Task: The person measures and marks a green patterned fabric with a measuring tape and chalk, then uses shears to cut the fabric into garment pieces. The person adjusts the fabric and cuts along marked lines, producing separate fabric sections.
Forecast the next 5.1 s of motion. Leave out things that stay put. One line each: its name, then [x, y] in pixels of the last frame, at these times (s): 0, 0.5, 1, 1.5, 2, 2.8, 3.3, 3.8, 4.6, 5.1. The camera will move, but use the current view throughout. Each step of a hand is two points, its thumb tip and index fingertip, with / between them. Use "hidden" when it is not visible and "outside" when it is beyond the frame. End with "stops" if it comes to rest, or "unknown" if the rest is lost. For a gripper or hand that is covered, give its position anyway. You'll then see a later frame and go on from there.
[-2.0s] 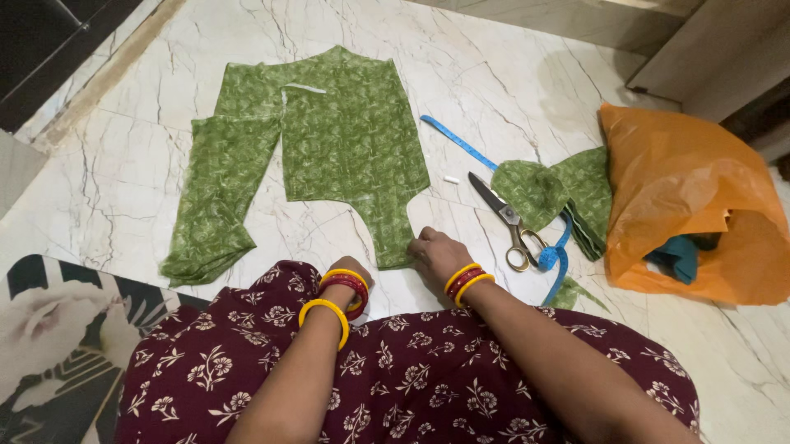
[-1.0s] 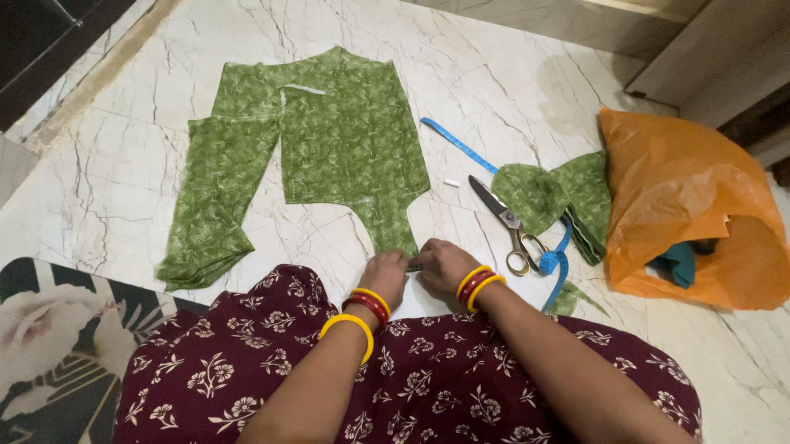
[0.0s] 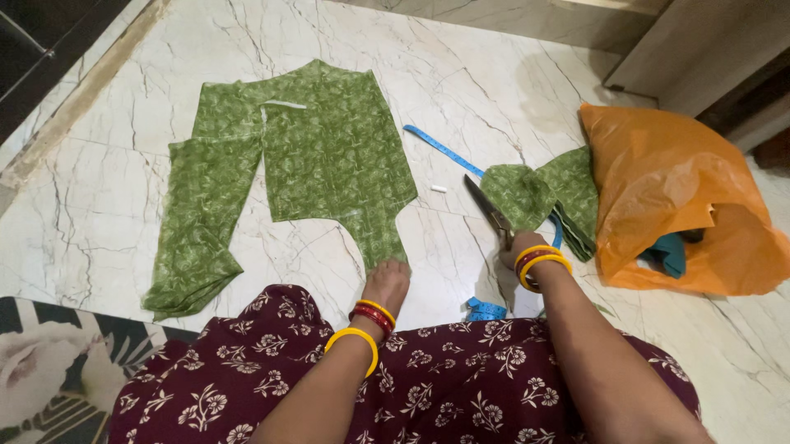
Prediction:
brass-handled tailor's shears: [500, 223] [482, 266] [462, 301] [432, 301] [429, 302] [418, 291] [416, 287] [418, 290] [427, 295] [422, 297]
left hand: [395, 278]/[399, 271] [395, 273]/[400, 265] [398, 274]/[401, 270] [394, 269]/[397, 256] [382, 271]/[388, 259] [393, 268]/[398, 251] [394, 268]/[399, 255] [384, 272]/[384, 252] [392, 279]/[394, 256] [392, 275]/[397, 256]
right hand: [500, 243]/[517, 247] [488, 272]/[489, 280] [467, 279]/[476, 319] [438, 282]/[446, 327] [443, 282]/[449, 329] [426, 277]/[429, 322] [422, 280]/[429, 315] [431, 280]/[437, 322] [437, 280]/[444, 323] [433, 282]/[442, 325]

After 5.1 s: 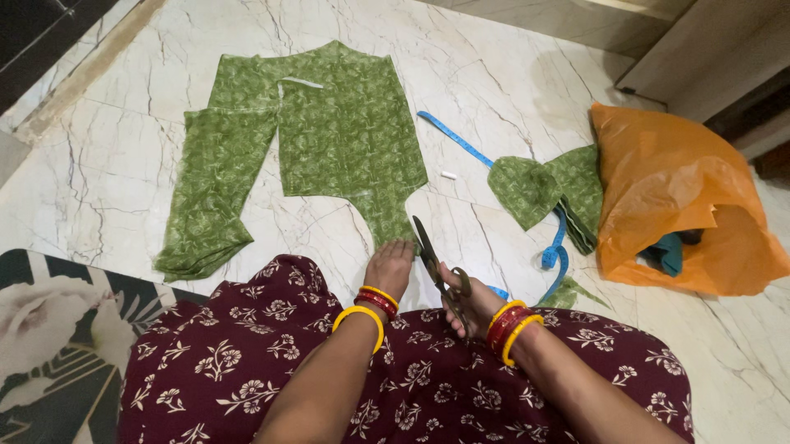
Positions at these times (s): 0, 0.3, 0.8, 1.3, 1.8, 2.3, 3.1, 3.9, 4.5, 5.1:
brass-handled tailor's shears: [438, 274] [435, 270] [436, 269] [432, 266] [433, 269] [431, 268] [422, 263] [452, 244] [466, 241] [471, 232]
left hand: [402, 258]/[407, 240] [404, 256]/[407, 240] [406, 255]/[407, 243] [405, 255]/[407, 242] [403, 257]/[406, 243] [401, 258]/[406, 245] [401, 260]/[405, 243] [400, 257]/[404, 247] [416, 265]/[417, 251] [325, 229]/[313, 211]
right hand: [445, 264]/[451, 307] [441, 259]/[445, 303] [442, 259]/[445, 302] [436, 262]/[441, 297] [433, 271]/[441, 300] [434, 259]/[445, 297] [418, 261]/[427, 292] [448, 238]/[437, 258] [467, 230]/[459, 248] [454, 239]/[454, 257]

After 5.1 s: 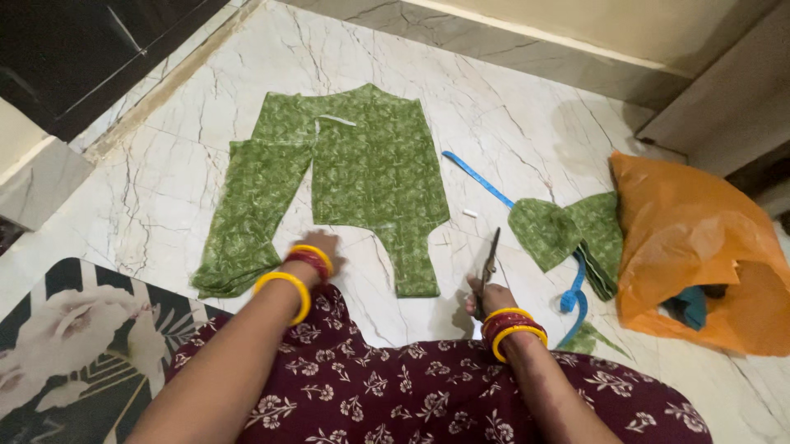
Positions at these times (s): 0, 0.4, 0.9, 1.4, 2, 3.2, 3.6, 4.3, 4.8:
brass-handled tailor's shears: [488, 271] [512, 267] [513, 277] [511, 292] [511, 307] [471, 298] [468, 296] [452, 299] [453, 301]
left hand: [347, 260]/[336, 242] [278, 258]/[257, 238] [270, 238]/[264, 224] [416, 273]/[425, 244] [422, 283]/[429, 254] [422, 291]/[428, 256] stops
right hand: [471, 277]/[471, 295] [492, 285]/[504, 293] [488, 306]/[499, 309] [535, 324]/[547, 320] [530, 342]/[541, 328] [496, 325]/[490, 294] [497, 317]/[489, 296] [484, 321]/[475, 297] [488, 310]/[477, 299]

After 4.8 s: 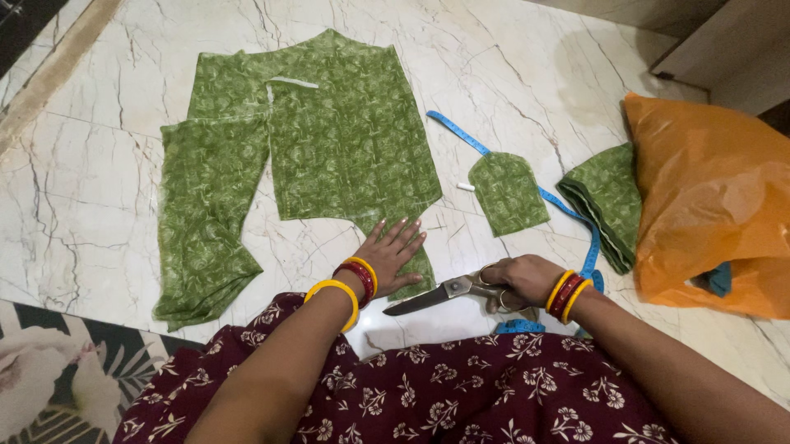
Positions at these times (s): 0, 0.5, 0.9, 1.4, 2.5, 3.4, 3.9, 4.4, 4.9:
brass-handled tailor's shears: [457, 287] [515, 259] [524, 262] [526, 271] [502, 284] [470, 287] [459, 291] [460, 295] [515, 246]
left hand: [423, 277]/[424, 235] [424, 277]/[418, 242] [406, 289]/[403, 282] [400, 252]/[399, 252] [420, 273]/[429, 241] [422, 278]/[429, 244] [422, 273]/[429, 243] [422, 273]/[428, 242] [395, 253]/[393, 233]
right hand: [497, 295]/[483, 282] [564, 282]/[551, 261] [565, 293]/[565, 271] [556, 312]/[563, 277] [534, 323]/[529, 287] [505, 317]/[497, 283] [493, 321]/[484, 285] [506, 299]/[494, 287] [529, 282]/[542, 269]

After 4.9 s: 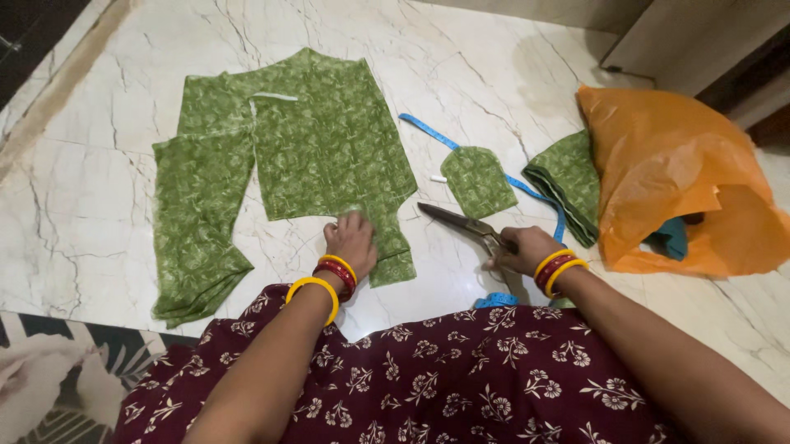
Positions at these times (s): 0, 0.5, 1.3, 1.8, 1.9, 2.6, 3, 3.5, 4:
large green patterned fabric: [291, 157] [286, 154] [283, 143] [280, 150] [279, 151] [281, 145] [281, 151] [268, 192] [268, 184]
left hand: [372, 246]/[370, 229] [382, 262]/[384, 258] [255, 241]/[240, 241] [248, 251]/[238, 242] [245, 245]/[232, 234] [244, 268]/[197, 234] [221, 266]/[205, 249] [221, 276]/[211, 274] [164, 226]/[114, 213]
right hand: [496, 260]/[506, 249] [492, 265]/[501, 252] [406, 281]/[396, 245] [390, 223]/[386, 218] [366, 171]/[362, 164] [318, 167]/[330, 142] [306, 185]/[316, 153] [331, 206]/[311, 175] [324, 185]/[335, 156]

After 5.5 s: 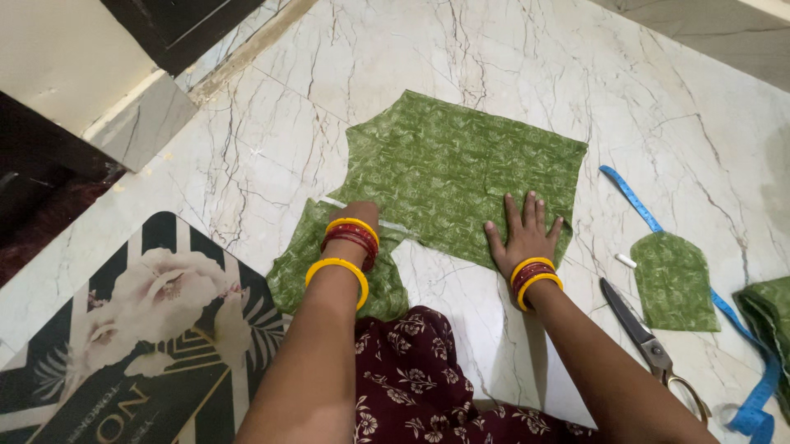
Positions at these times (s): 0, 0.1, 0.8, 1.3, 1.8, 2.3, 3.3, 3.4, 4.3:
left hand: [367, 226]/[367, 223] [366, 228]/[365, 224] [400, 222]/[382, 220] [346, 208]/[339, 208] [318, 209]/[315, 209] [327, 200]/[321, 206] [412, 234]/[380, 210] [409, 242]/[383, 224] [386, 251]/[377, 242]
right hand: [488, 225]/[511, 194] [487, 225]/[511, 194] [666, 397]/[679, 393] [521, 287]/[533, 245] [508, 289]/[529, 247] [508, 290]/[530, 247] [526, 305]/[540, 264] [561, 317]/[573, 285] [669, 398]/[675, 390]

